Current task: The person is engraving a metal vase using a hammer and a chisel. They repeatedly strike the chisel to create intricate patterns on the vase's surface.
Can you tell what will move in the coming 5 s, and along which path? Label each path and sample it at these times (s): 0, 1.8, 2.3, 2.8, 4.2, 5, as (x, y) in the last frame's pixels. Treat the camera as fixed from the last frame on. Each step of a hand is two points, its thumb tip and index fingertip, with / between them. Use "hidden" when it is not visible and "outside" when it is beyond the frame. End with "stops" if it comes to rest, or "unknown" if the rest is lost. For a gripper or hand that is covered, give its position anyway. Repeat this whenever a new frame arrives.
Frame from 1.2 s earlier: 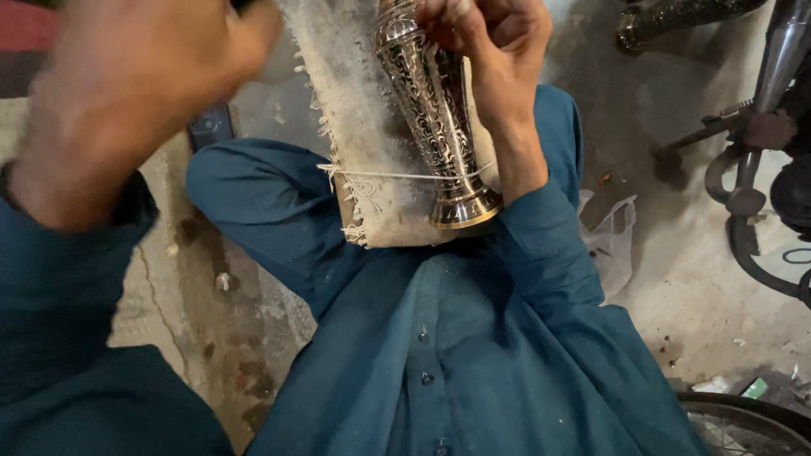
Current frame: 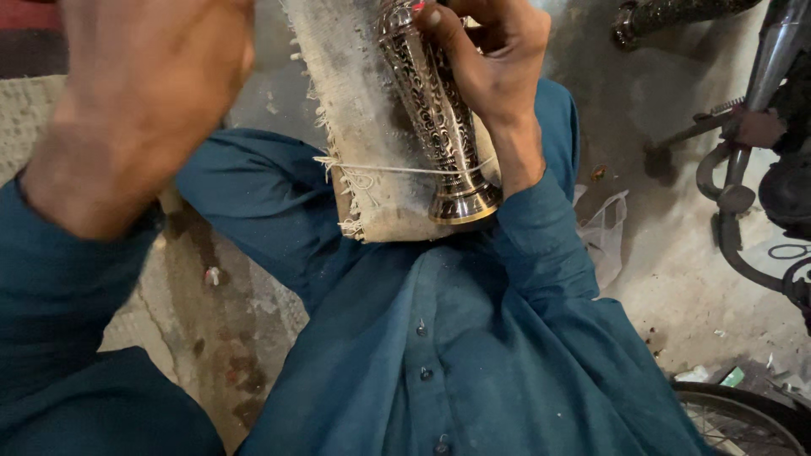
dark wooden hammer stick: hidden hidden outside (212, 88) outside outside
left hand: (244, 24)/(225, 31) outside outside (275, 135)/(240, 99) (84, 15)/outside (14, 23)/outside
right hand: (433, 11)/outside outside outside outside outside outside

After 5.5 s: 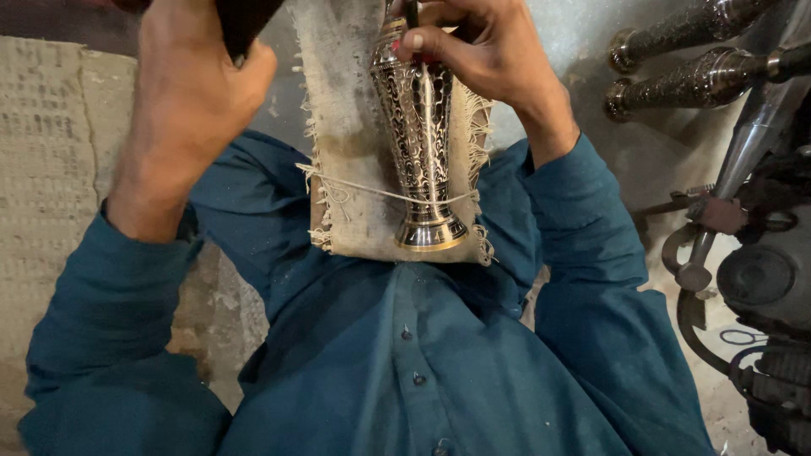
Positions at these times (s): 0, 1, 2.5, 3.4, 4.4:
dark wooden hammer stick: (247, 20) (135, 19) outside outside outside
thin metal chisel: (412, 16) (346, 13) outside outside outside
left hand: (240, 58)/(227, 25) (170, 46)/outside (209, 27)/outside (199, 41)/outside (213, 42)/outside
right hand: (409, 44)/(417, 48) (351, 34)/(360, 39) outside/(415, 1) (409, 17)/(407, 11) (418, 26)/outside

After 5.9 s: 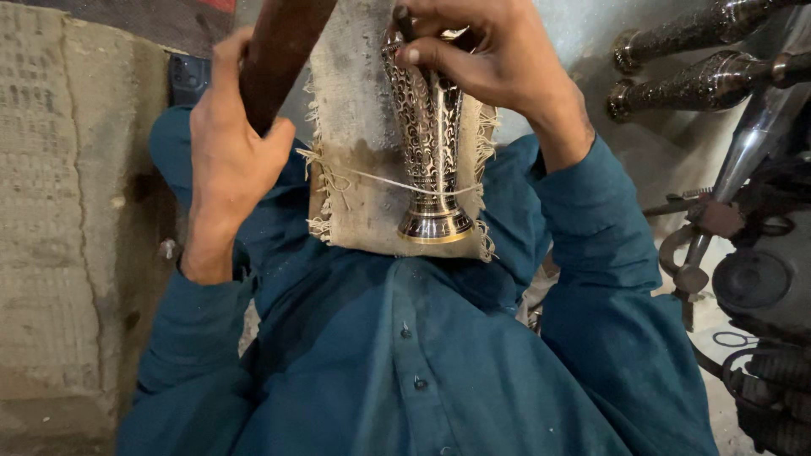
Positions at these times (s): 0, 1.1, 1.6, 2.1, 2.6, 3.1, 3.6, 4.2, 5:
dark wooden hammer stick: (281, 53) (328, 6) outside outside outside (110, 26) (251, 56) (278, 47) (293, 6)
thin metal chisel: (404, 25) (434, 3) outside outside outside outside (408, 11) (417, 3) outside
left hand: (282, 112)/(249, 44) (269, 63)/outside (283, 51)/outside (273, 57)/outside (268, 22)/outside (287, 91)/(214, 24) (298, 131)/(255, 77) (291, 92)/outside (272, 58)/outside
right hand: (414, 57)/(412, 27) (444, 31)/(436, 0) (453, 30)/(447, 5) (441, 34)/outside (436, 13)/outside (462, 1)/outside (422, 47)/outside (432, 44)/(435, 34) (448, 7)/outside

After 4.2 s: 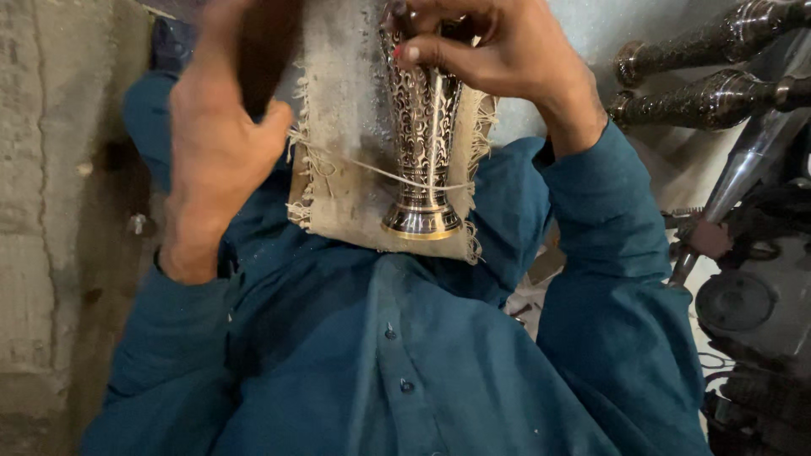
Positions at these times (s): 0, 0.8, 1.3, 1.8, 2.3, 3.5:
dark wooden hammer stick: (266, 48) (282, 14) outside outside outside outside
thin metal chisel: (400, 19) outside outside outside outside outside
left hand: (278, 91)/outside (260, 58)/outside (242, 41)/outside (232, 27)/outside (221, 21)/outside outside
right hand: (412, 58)/(417, 49) (427, 26)/(427, 8) (419, 6)/outside outside outside outside

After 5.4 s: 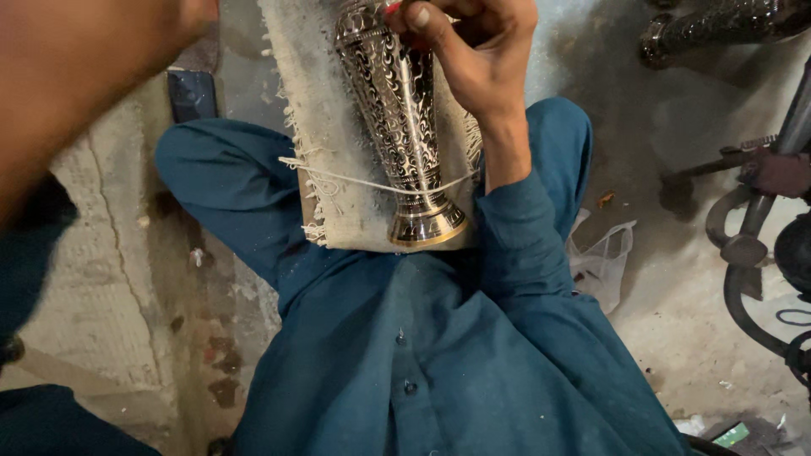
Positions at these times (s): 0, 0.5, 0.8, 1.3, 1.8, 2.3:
dark wooden hammer stick: hidden hidden hidden outside outside (259, 112)
thin metal chisel: (408, 6) outside outside outside outside (535, 27)
right hand: (416, 9)/(413, 7) (416, 10)/(413, 4) (409, 6)/(411, 7) outside outside (532, 34)/(529, 19)

